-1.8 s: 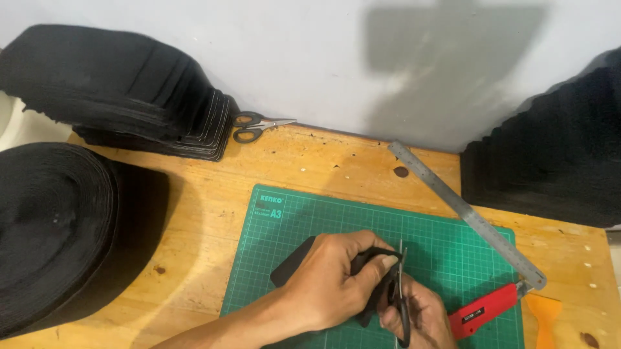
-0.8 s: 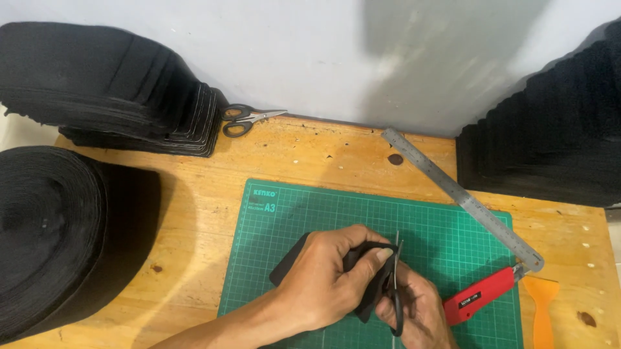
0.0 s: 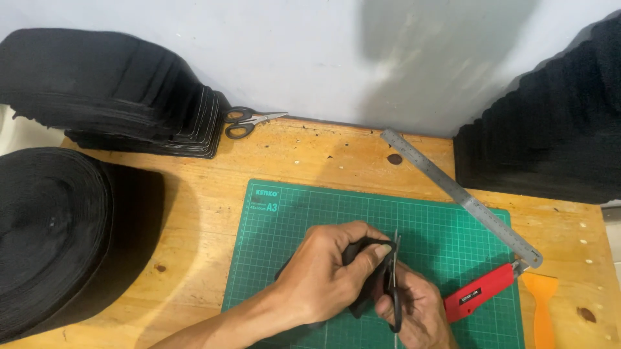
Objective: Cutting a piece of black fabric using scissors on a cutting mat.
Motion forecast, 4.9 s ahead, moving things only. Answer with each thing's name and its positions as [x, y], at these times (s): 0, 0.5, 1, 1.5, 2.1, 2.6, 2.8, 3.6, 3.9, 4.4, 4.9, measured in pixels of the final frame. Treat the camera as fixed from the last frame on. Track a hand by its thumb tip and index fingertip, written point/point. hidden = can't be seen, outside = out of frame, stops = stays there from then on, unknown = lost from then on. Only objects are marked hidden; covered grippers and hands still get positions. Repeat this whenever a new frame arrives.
black fabric piece: [353, 252] [348, 248] [343, 243] [339, 240] [341, 259] [330, 264] [332, 266] [341, 260] [341, 253] stops
black-handled scissors: [394, 281] [393, 280] [391, 280] [394, 281] [428, 280] [387, 270] [384, 269] [384, 260] stops
left hand: [386, 247]/[392, 255] [380, 247]/[385, 261] [374, 245]/[377, 260] [366, 248]/[371, 261] [366, 227]/[364, 232] [366, 231]/[367, 240] [368, 232]/[370, 239] [371, 225]/[374, 233] [367, 220]/[370, 227] stops
right hand: [380, 300]/[376, 297] [381, 303]/[385, 307] [382, 304]/[385, 308] [381, 303]/[393, 309] [421, 304]/[398, 296] [374, 300]/[371, 288] [374, 300]/[369, 288] [370, 277]/[373, 282] [368, 273]/[372, 282] [374, 275]/[379, 283] [369, 275]/[378, 288]

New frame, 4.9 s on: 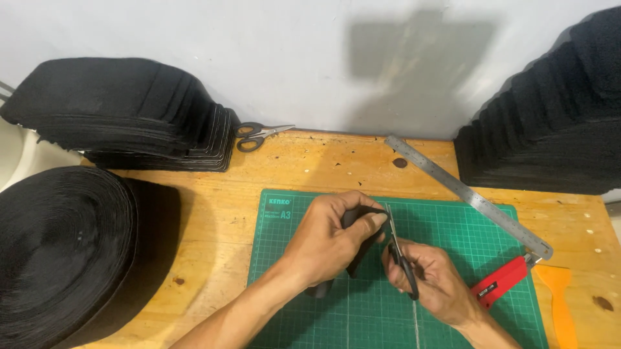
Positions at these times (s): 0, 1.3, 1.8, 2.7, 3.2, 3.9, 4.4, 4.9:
black fabric piece: [359, 250] [350, 251] [348, 253] [338, 250] [358, 238] [370, 253] stops
black-handled scissors: [399, 252] [397, 255] [399, 257] [400, 256] [437, 240] [404, 251] stops
left hand: [383, 215]/[386, 223] [377, 220]/[381, 231] [376, 223]/[378, 234] [370, 226]/[368, 239] [375, 201]/[379, 195] [390, 213]/[393, 209] [386, 211]/[389, 207] [387, 211]/[391, 212]
right hand: [389, 270]/[398, 284] [385, 277]/[395, 290] [394, 280]/[396, 289] [391, 279]/[412, 288] [439, 258]/[421, 270] [390, 260]/[401, 280] [392, 263]/[391, 269] [393, 262]/[406, 282]

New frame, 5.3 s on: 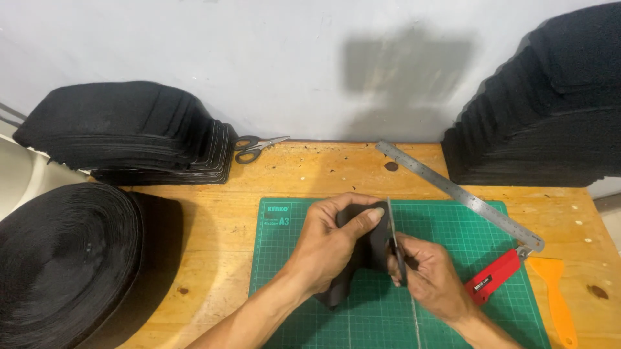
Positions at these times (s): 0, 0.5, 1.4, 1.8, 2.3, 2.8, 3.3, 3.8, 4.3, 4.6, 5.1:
black fabric piece: [363, 248] [356, 245] [359, 247] [358, 248] [358, 248] [351, 244] [343, 251] [334, 250] [329, 250] stops
left hand: [378, 211]/[382, 208] [376, 210]/[379, 217] [375, 210]/[379, 217] [376, 210]/[378, 219] [375, 210]/[380, 217] [371, 210]/[377, 215] [371, 226]/[373, 230] [368, 229]/[370, 232] [365, 226]/[364, 232] stops
right hand: [385, 258]/[395, 278] [388, 264]/[396, 275] [383, 263]/[387, 272] [385, 265]/[390, 276] [379, 263]/[388, 276] [383, 265]/[388, 275] [390, 275]/[405, 277] [392, 279]/[401, 280] [388, 275]/[399, 281] stops

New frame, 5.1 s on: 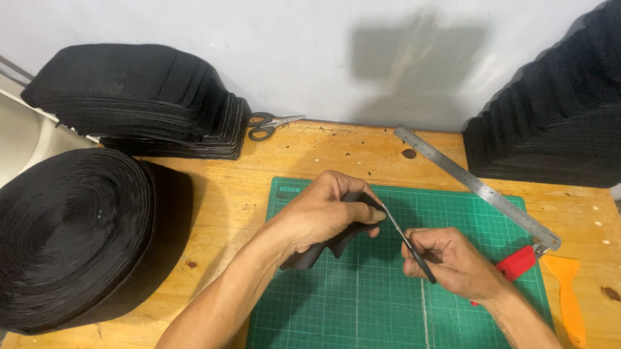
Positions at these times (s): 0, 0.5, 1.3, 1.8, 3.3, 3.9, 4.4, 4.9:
black fabric piece: [344, 234] [345, 230] [389, 245] [392, 253] [404, 194] [367, 142] [373, 147] [372, 149]
black-handled scissors: [408, 242] [410, 237] [461, 207] [445, 216] [470, 214] [434, 238] [422, 241] [419, 240]
left hand: [383, 215]/[384, 220] [384, 208]/[383, 215] [404, 221]/[397, 226] [411, 233]/[389, 213] [435, 237]/[422, 218] [402, 194]/[390, 192] [404, 200]/[381, 194] [400, 201]/[379, 196]
right hand: [399, 266]/[413, 272] [401, 258]/[420, 267] [431, 223]/[453, 205] [417, 232]/[438, 211] [433, 231]/[459, 213] [413, 251]/[411, 254] [405, 260]/[410, 271] [401, 258]/[410, 270]

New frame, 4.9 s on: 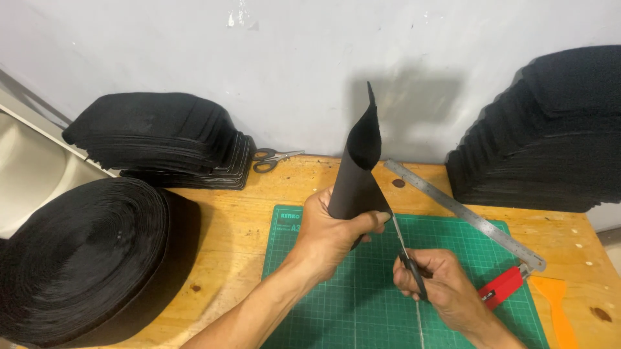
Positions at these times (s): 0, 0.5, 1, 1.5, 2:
black fabric piece: [358, 173] [352, 174] [362, 178] [359, 176] [375, 195]
black-handled scissors: [407, 257] [405, 257] [405, 259] [404, 257] [469, 232]
left hand: [384, 217]/[366, 213] [387, 216]/[371, 213] [390, 223]/[367, 220] [386, 223]/[369, 218] [407, 235]/[389, 230]
right hand: [391, 273]/[401, 286] [391, 273]/[399, 290] [391, 274]/[400, 291] [389, 273]/[399, 289] [432, 239]/[424, 251]

